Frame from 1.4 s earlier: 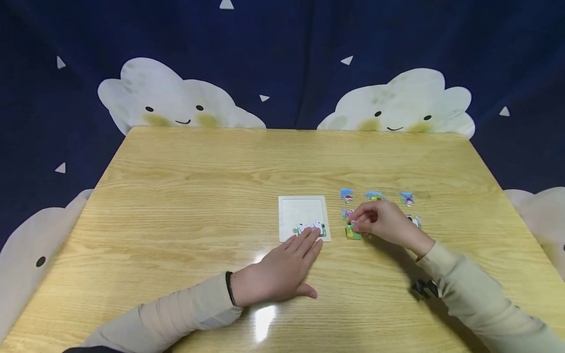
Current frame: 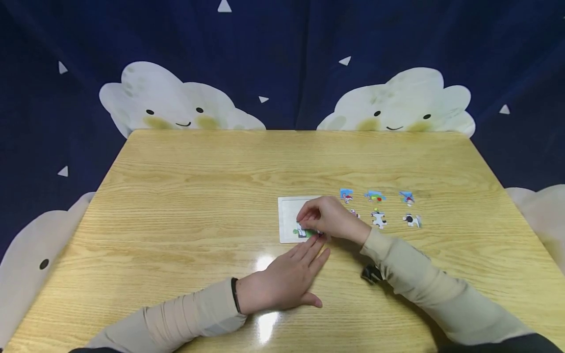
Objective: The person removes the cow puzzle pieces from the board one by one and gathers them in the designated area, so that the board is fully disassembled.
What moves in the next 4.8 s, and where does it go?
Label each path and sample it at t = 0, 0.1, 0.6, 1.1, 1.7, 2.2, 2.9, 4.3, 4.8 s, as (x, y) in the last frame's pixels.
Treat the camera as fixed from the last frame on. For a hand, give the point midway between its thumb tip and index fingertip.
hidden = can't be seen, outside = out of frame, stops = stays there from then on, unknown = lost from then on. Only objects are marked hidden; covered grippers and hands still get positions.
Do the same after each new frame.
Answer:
green edge puzzle piece with cow legs: (303, 232) (302, 232) (303, 232) (319, 227) (376, 232) (383, 240) hidden hidden (384, 241)
white and green corner puzzle piece with cow body: (319, 229) (319, 229) (319, 229) (319, 229) (319, 229) (319, 229) (319, 229) (320, 231) (365, 219)
right hand: (303, 223) (303, 225) (304, 227) (322, 220) (378, 228) (382, 236) (339, 222) (321, 226) (365, 216)

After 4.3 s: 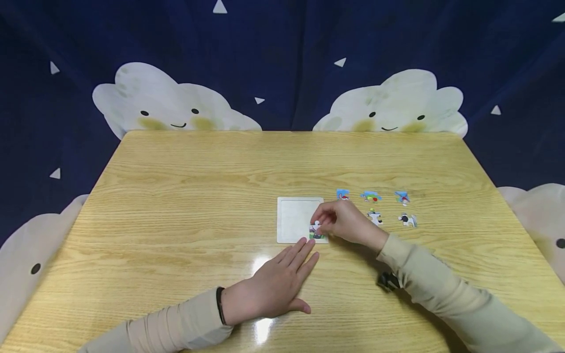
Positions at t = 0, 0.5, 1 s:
white and green corner puzzle piece with cow body: (317, 231) (361, 219) (406, 236)
right hand: (318, 226) (361, 216) (406, 230)

